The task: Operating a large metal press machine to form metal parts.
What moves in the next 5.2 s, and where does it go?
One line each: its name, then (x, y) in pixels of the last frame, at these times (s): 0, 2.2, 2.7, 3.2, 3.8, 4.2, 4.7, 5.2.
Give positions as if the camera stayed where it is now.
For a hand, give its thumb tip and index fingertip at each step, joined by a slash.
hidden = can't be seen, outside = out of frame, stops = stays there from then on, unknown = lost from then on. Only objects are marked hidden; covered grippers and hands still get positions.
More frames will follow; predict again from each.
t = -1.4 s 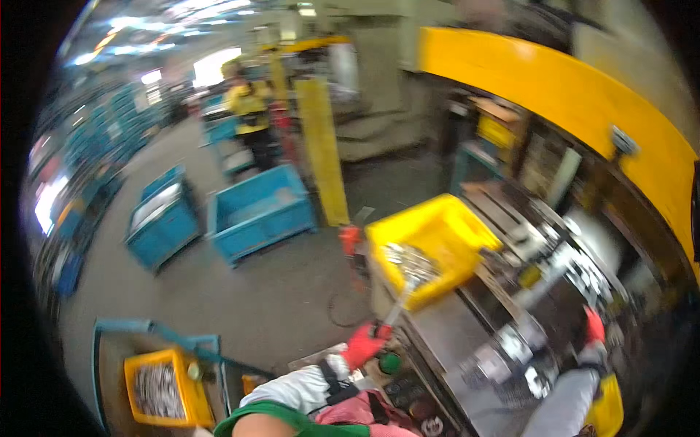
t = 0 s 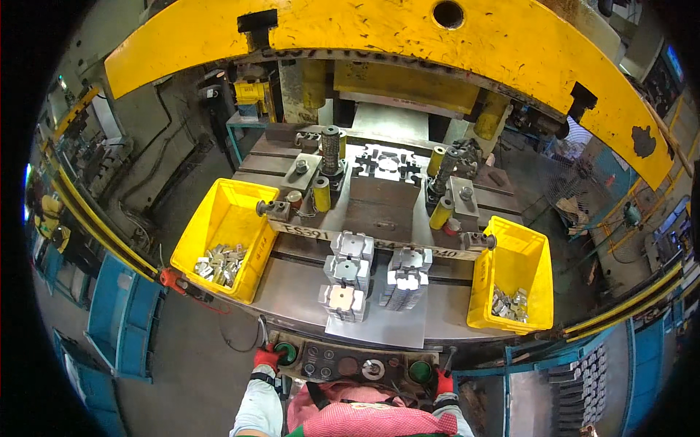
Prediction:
metal magnetic pickup wand: (264, 333) (347, 178) (312, 161) (223, 264) (224, 274) (221, 297) (261, 340) (256, 334)
metal magnetic pickup wand: (450, 361) (434, 187) (488, 194) (448, 279) (402, 168) (401, 169) (474, 367) (443, 362)
stamped metal blank: (407, 281) (407, 281) (407, 281) (440, 257) (393, 157) (386, 164) stops
left hand: (284, 352)/(265, 350) (337, 209)/(330, 213) (299, 197)/(304, 195) (222, 288)/(223, 296) (234, 312)/(233, 310) (239, 328)/(235, 324) (272, 355)/(265, 356) (282, 354)/(257, 346)
right hand: (434, 370)/(444, 371) (447, 228)/(451, 213) (481, 246)/(490, 225) (450, 319)/(459, 301) (398, 188)/(401, 187) (402, 186)/(402, 186) (458, 375)/(471, 373) (422, 373)/(445, 370)

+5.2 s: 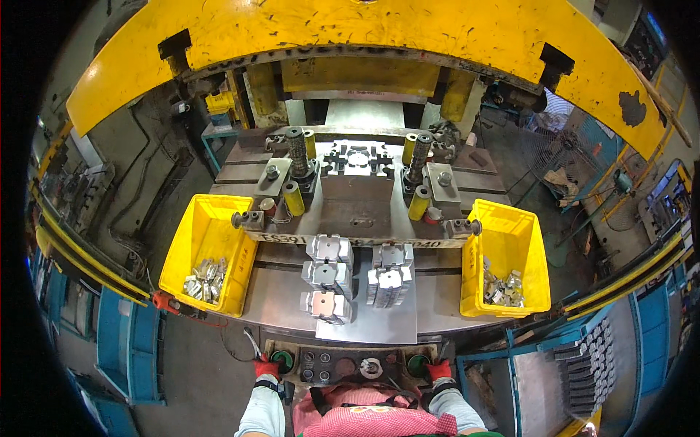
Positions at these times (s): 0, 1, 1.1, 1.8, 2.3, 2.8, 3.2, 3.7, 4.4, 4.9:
metal magnetic pickup wand: (254, 344) (232, 356) (206, 339) (326, 156) (196, 286) (197, 285) (197, 298) (206, 336) (255, 345) (253, 341)
metal magnetic pickup wand: (443, 352) (484, 352) (520, 345) (394, 156) (513, 291) (417, 281) (370, 165) (394, 165) (439, 352) (441, 350)
stamped metal blank: (389, 279) (389, 279) (389, 279) (389, 279) (389, 279) (403, 253) (362, 156) stops
left hand: (282, 361)/(256, 356) (247, 360)/(247, 363) (229, 353)/(226, 352) (322, 174)/(320, 181) (199, 304)/(200, 309) (208, 316)/(207, 315) (212, 329)/(209, 326) (227, 357)/(226, 358) (282, 363)/(256, 353) (280, 361)/(255, 355)
right hand: (423, 365)/(447, 359) (468, 358)/(474, 358) (498, 350)/(505, 352) (399, 187)/(407, 178) (499, 319)/(510, 310) (430, 316)/(427, 299) (376, 182)/(375, 185) (399, 197)/(400, 192) (423, 367)/(444, 358) (424, 364)/(441, 360)

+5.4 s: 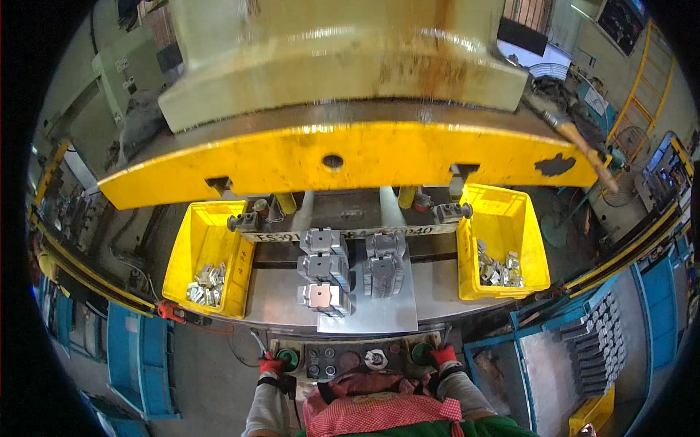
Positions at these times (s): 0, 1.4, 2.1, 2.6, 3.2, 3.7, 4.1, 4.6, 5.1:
metal magnetic pickup wand: (260, 343) (195, 277) (192, 291) (209, 349) (262, 348) (260, 346) (259, 343) (216, 350) (331, 159)
metal magnetic pickup wand: (446, 335) (503, 275) (368, 170) (377, 155) (446, 339) (447, 338) (448, 336) (521, 326) (361, 157)
stamped metal blank: (384, 269) (384, 269) (356, 151) (347, 154) (347, 154) (347, 154) (347, 154) (347, 154) hidden
left hand: (285, 358)/(268, 355) (205, 301)/(206, 306) (211, 330)/(213, 318) (234, 362)/(235, 364) (287, 361)/(267, 364) (287, 361)/(266, 359) (287, 359)/(262, 358) (241, 364)/(234, 364) (331, 172)/(325, 185)
right hand: (430, 353)/(445, 348) (494, 305)/(505, 289) (380, 197)/(377, 196) (380, 181)/(383, 178) (435, 357)/(447, 345) (430, 352)/(446, 348) (428, 352)/(445, 348) (501, 328)/(505, 330) (362, 175)/(369, 170)

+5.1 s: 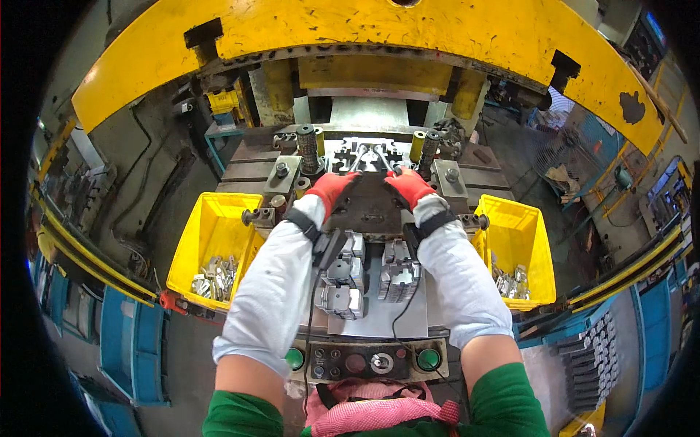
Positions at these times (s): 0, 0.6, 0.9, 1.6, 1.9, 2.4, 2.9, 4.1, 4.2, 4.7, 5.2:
metal magnetic pickup wand: (357, 161) (207, 283) (216, 283) (214, 317) (234, 347) (266, 350) (263, 349) (300, 182) (342, 162) (233, 205) (222, 272)
metal magnetic pickup wand: (385, 161) (506, 288) (416, 293) (376, 166) (504, 217) (448, 347) (450, 345) (432, 175) (394, 161) (510, 224) (416, 292)
stamped metal blank: (400, 275) (400, 275) (401, 272) (368, 156) (368, 155) (368, 155) (368, 155) (368, 155) (368, 155) hidden hidden
left hand: (356, 173)/(347, 186) (218, 311)/(216, 311) (222, 316)/(226, 316) (231, 346)/(232, 345) (251, 363)/(251, 365) (290, 361)/(270, 360) (289, 361)/(269, 361) (296, 220)/(292, 214) (334, 187)/(332, 193) (242, 255)/(236, 244) (230, 307)/(229, 308)
right hand: (386, 179)/(392, 174) (495, 322)/(506, 308) (430, 326)/(432, 308) (378, 182)/(381, 185) (484, 262)/(495, 249) (435, 359)/(452, 352) (431, 358)/(450, 355) (445, 221)/(449, 205) (401, 189)/(404, 180) (498, 267)/(506, 250) (430, 328)/(434, 307)

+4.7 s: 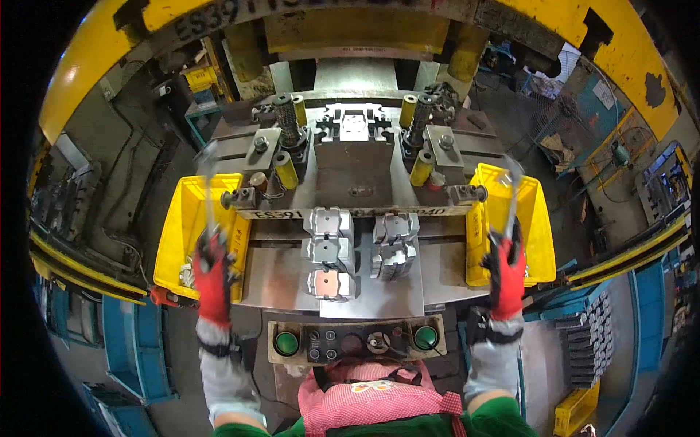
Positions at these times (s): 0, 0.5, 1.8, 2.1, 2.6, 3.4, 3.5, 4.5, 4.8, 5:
metal magnetic pickup wand: (208, 191) (205, 263) (240, 337) (262, 334) (257, 327) (256, 335) (250, 337) (254, 155) (203, 276) (208, 276)
metal magnetic pickup wand: (512, 199) (411, 271) (542, 247) (475, 321) (448, 320) (453, 320) (463, 320) (484, 157) (511, 266) (417, 271)
stamped metal blank: (393, 255) (394, 254) (353, 123) (353, 123) (353, 123) (353, 123) (353, 123) hidden hidden hidden
left hand: (222, 245)/(215, 233) (217, 299)/(216, 300) (258, 348)/(255, 349) (277, 342)/(274, 344) (284, 343)/(264, 339) (272, 343)/(272, 347) (266, 345)/(272, 350) (251, 200)/(253, 199) (211, 304)/(212, 311) (214, 304)/(215, 312)
right hand: (499, 246)/(507, 227) (427, 311)/(430, 287) (503, 268)/(512, 260) (459, 331)/(472, 325) (429, 335)/(448, 329) (444, 332)/(451, 332) (450, 331)/(455, 332) (473, 218)/(490, 192) (498, 303)/(513, 285) (436, 314)/(439, 288)

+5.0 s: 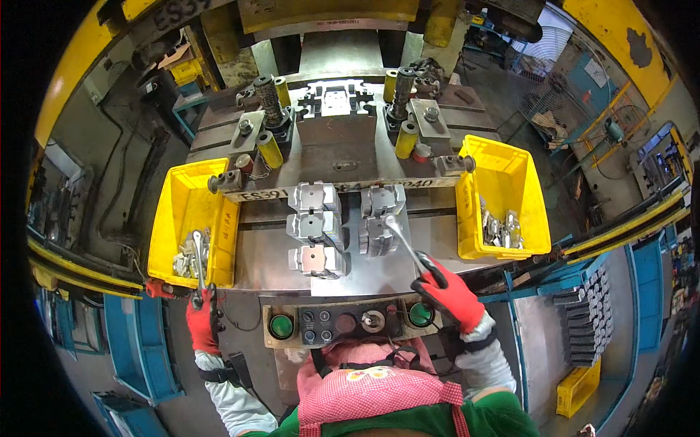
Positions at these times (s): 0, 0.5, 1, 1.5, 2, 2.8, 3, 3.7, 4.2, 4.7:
metal magnetic pickup wand: (199, 262) (195, 263) (195, 306) (205, 313) (257, 316) (252, 310) (252, 311) (177, 244) (317, 93) (195, 268)
metal magnetic pickup wand: (406, 244) (373, 108) (350, 106) (381, 82) (452, 298) (442, 298) (443, 296) (532, 210) (365, 88) (495, 240)
stamped metal blank: (381, 228) (356, 90) (337, 98) (334, 98) (334, 98) (334, 98) (334, 98) (334, 98) hidden hidden
left hand: (206, 289)/(207, 298) (210, 300)/(211, 301) (211, 335)/(214, 334) (228, 339)/(228, 340) (278, 323)/(264, 326) (278, 326)/(256, 324) (276, 326)/(257, 324) (207, 281)/(196, 271) (316, 117)/(313, 128) (207, 296)/(207, 300)
right hand: (427, 287)/(430, 261) (377, 141)/(377, 137) (351, 124)/(357, 123) (383, 123)/(393, 109) (443, 310)/(457, 304) (423, 312)/(444, 306) (423, 312)/(444, 305) (509, 237)/(510, 228) (365, 120)/(370, 110) (489, 273)/(500, 260)

